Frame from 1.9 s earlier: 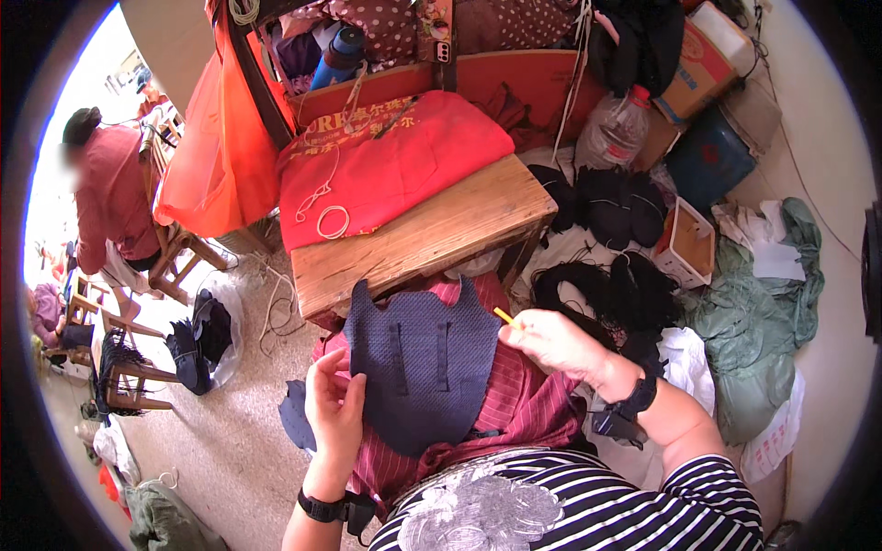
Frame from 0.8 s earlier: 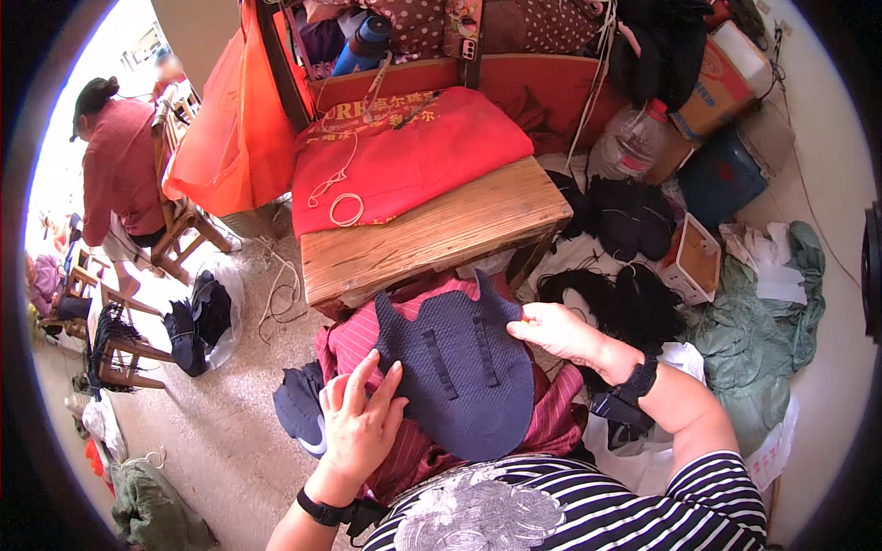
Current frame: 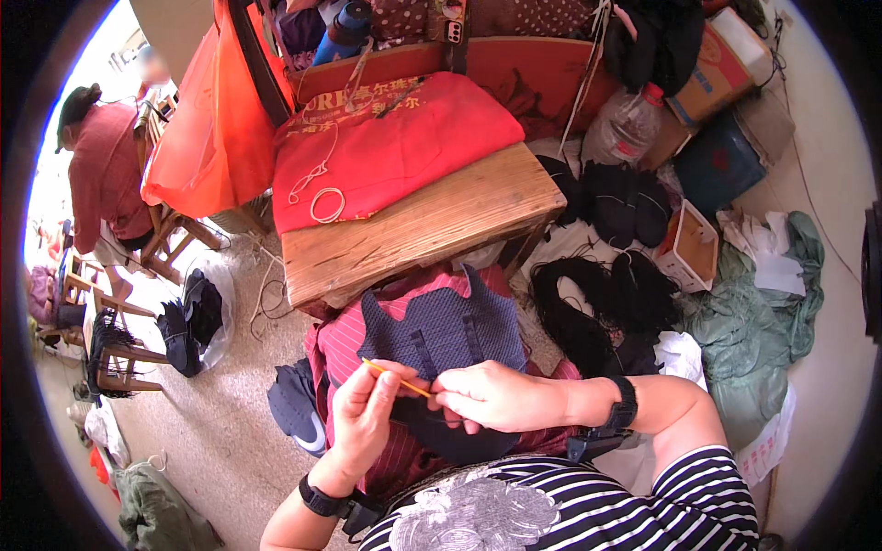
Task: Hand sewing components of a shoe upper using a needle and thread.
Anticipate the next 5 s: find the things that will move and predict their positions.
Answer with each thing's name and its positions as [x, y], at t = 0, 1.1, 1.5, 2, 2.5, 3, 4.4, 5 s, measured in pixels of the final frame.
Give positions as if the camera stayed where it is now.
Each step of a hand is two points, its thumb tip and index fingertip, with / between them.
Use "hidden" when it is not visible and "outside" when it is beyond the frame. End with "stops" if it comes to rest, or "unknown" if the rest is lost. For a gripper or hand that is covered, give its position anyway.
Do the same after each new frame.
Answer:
navy knit shoe upper: [444, 351] [451, 371] [457, 369] [461, 371] [469, 367] [476, 368] stops
yellow plastic needle: [398, 379] [404, 353] [414, 350] [423, 346] [452, 334] [473, 334] [620, 228] [691, 251]
dark navy thread: hidden hidden hidden hidden [478, 351] [482, 377] [529, 304] [548, 310]
left hand: [395, 374]/[412, 371] [388, 371]/[391, 356] [395, 371]/[404, 351] [405, 362]/[415, 345] [432, 358]/[424, 340] [451, 363]/[431, 338] [435, 388]/[434, 347] [434, 382]/[433, 349]
right hand: [441, 399]/[437, 408] [455, 364]/[439, 327] [465, 365]/[447, 326] [470, 363]/[452, 325] [478, 329]/[477, 328] [489, 332]/[491, 336] [629, 229]/[620, 236] [698, 249]/[690, 249]

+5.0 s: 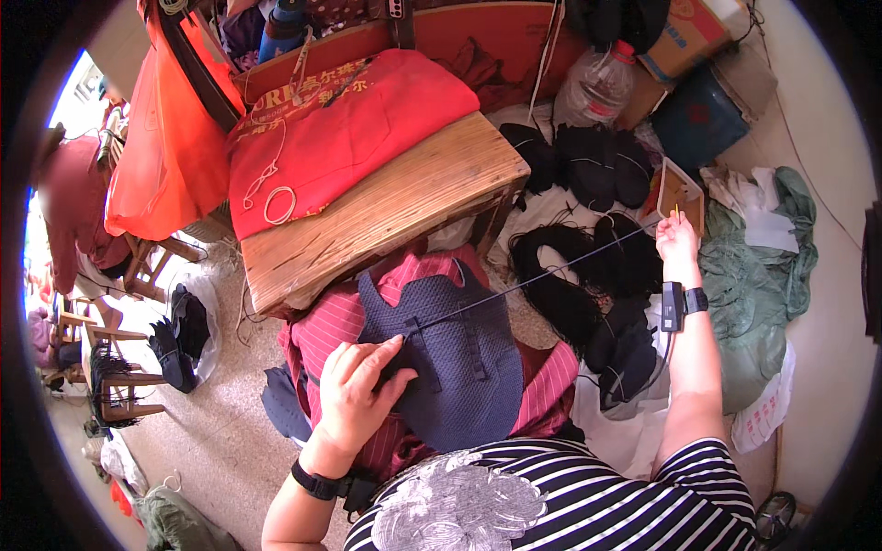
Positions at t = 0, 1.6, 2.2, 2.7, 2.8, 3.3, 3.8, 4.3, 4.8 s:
yellow plastic needle: [677, 211] [429, 327] [454, 322] [472, 317] [483, 316] [490, 321] [536, 304] [532, 246] [672, 185]
dark navy thread: [531, 281] hidden hidden [491, 344] [488, 347] [471, 345] [493, 324] [474, 335] [570, 284]
left hand: [407, 374]/[400, 341] [413, 344]/[424, 321] [446, 335]/[451, 321] [438, 358]/[430, 314] [429, 352]/[434, 315] [417, 347]/[443, 322] [422, 342]/[441, 320] [414, 370]/[388, 334] [420, 363]/[380, 328]
right hand: [683, 208]/[675, 208] [478, 355]/[489, 344] [455, 339]/[473, 327] [495, 307]/[508, 321] [480, 318]/[495, 330] [501, 314]/[521, 330] [530, 308]/[527, 322] [531, 249]/[538, 274] [664, 192]/[662, 202]

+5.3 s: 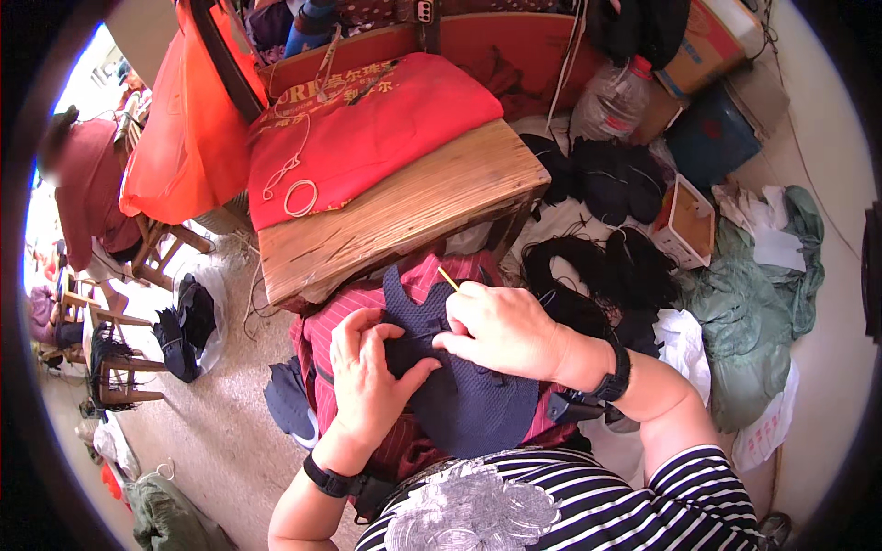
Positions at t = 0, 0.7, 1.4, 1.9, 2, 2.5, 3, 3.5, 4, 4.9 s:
yellow plastic needle: [451, 281] [456, 290] [468, 278] [508, 291] [521, 281] [560, 279] [528, 265] [506, 283] [531, 268] [395, 326]
dark navy thread: [542, 306] [461, 329] [457, 326] [470, 328] [475, 324] [500, 314] [486, 324] [468, 324] [478, 323] hidden
left hand: [425, 363]/[394, 333] [421, 357]/[397, 333] [424, 351]/[404, 326] [420, 343]/[408, 333] [416, 344]/[405, 334] [422, 339]/[409, 331] [419, 342]/[406, 328] [431, 365]/[423, 333] [432, 365]/[420, 332] [382, 337]/[399, 327]
right hand: [439, 343]/[468, 328] [484, 340]/[500, 327] [485, 329]/[497, 325] [498, 330]/[505, 321] [508, 322]/[516, 314] [552, 309]/[555, 305] [527, 308]/[523, 274] [496, 324]/[499, 318] [538, 301]/[530, 279] [456, 355]/[468, 348]

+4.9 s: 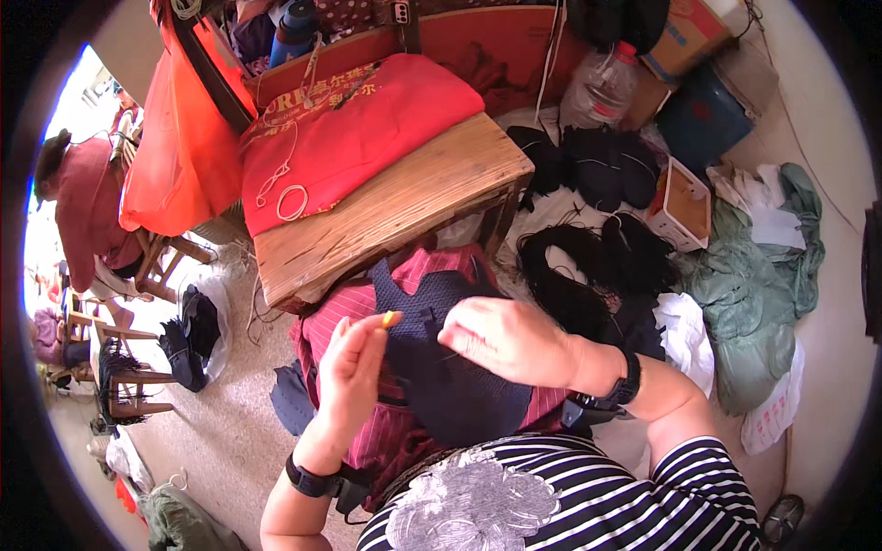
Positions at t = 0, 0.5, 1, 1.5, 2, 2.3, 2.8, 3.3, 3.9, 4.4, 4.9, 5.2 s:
yellow plastic needle: [389, 320] [418, 327] [427, 322] [457, 320] [484, 324] [464, 315] [429, 325] [439, 321] [465, 310] [474, 311] [536, 278] [503, 299]
dark navy thread: hidden hidden hidden hidden hidden hidden hidden hidden [480, 353] [469, 349] [480, 321] [474, 333]
left hand: [376, 331]/[392, 321] [410, 336]/[409, 328] [429, 343]/[415, 316] [439, 340]/[414, 312] [442, 337]/[434, 303] [434, 335]/[443, 319] [407, 338]/[406, 334] [416, 333]/[417, 329] [439, 353]/[430, 304] [404, 331]/[411, 302] [402, 335]/[411, 306] [400, 349]/[396, 330]
right hand: [446, 345]/[459, 337] [447, 341]/[453, 310] [456, 319]/[468, 312] [440, 325]/[462, 322] [475, 332]/[491, 331] [475, 342]/[481, 313] [474, 345]/[473, 308] [474, 339]/[469, 310] [489, 308]/[491, 299] [483, 319]/[510, 316] [537, 283]/[544, 282] [487, 255]/[475, 248]

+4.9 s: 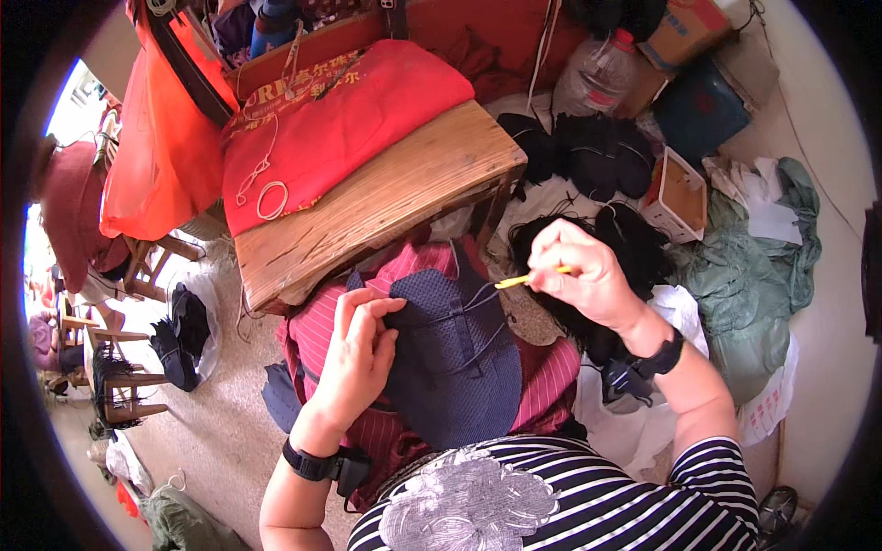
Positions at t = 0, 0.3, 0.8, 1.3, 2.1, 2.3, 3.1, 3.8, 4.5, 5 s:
yellow plastic needle: [531, 278] [496, 301] [472, 276] [473, 230] [668, 163] [460, 246] [478, 269] [409, 316] [455, 300] [492, 269]
dark navy thread: [471, 324] [465, 337] [452, 333] [451, 333] [541, 274] [433, 318] [441, 314] [401, 331] [436, 324] [476, 327]
left hand: [390, 336]/[399, 307] [389, 352]/[384, 332] [389, 367]/[393, 334] [393, 367]/[398, 337] [395, 355]/[391, 337] [383, 352]/[386, 338] [380, 347]/[389, 338] [353, 347]/[364, 340] [378, 349]/[376, 331] [398, 333]/[390, 327]
right hand: [532, 284]/[540, 283] [479, 255]/[466, 247] [488, 301]/[479, 280] [491, 250]/[479, 254] [650, 177]/[646, 179] [474, 280]/[480, 264] [490, 297]/[495, 282] [434, 327]/[439, 317] [474, 321]/[482, 312] [485, 304]/[489, 295]

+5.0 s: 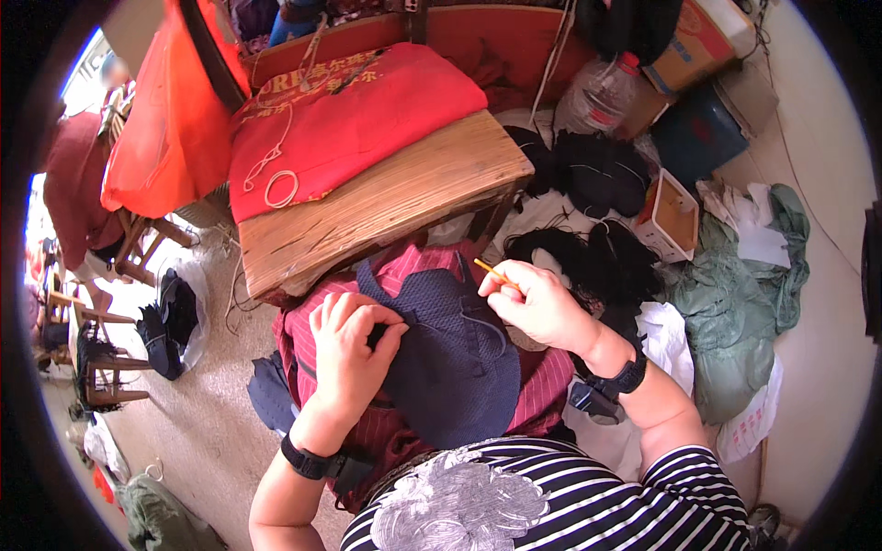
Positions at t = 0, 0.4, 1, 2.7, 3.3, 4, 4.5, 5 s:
yellow plastic needle: [495, 273] [493, 272] [536, 237] [412, 339] [418, 339] [412, 355] [397, 359] [232, 354]
dark navy thread: [475, 328] [460, 311] [480, 297] hidden hidden [433, 344] [425, 347] [359, 348]
left hand: [398, 330]/[391, 324] [399, 330]/[393, 326] [401, 323]/[395, 322] [417, 384]/[437, 361] [402, 352]/[402, 335] [408, 366]/[390, 371] [397, 366]/[391, 358] [226, 365]/[224, 362]
right hand: [486, 306]/[491, 297] [497, 303]/[505, 300] [534, 263]/[542, 265] [434, 336]/[442, 328] [440, 337]/[450, 324] [442, 371]/[448, 330] [437, 372]/[444, 332] [476, 340]/[479, 328]

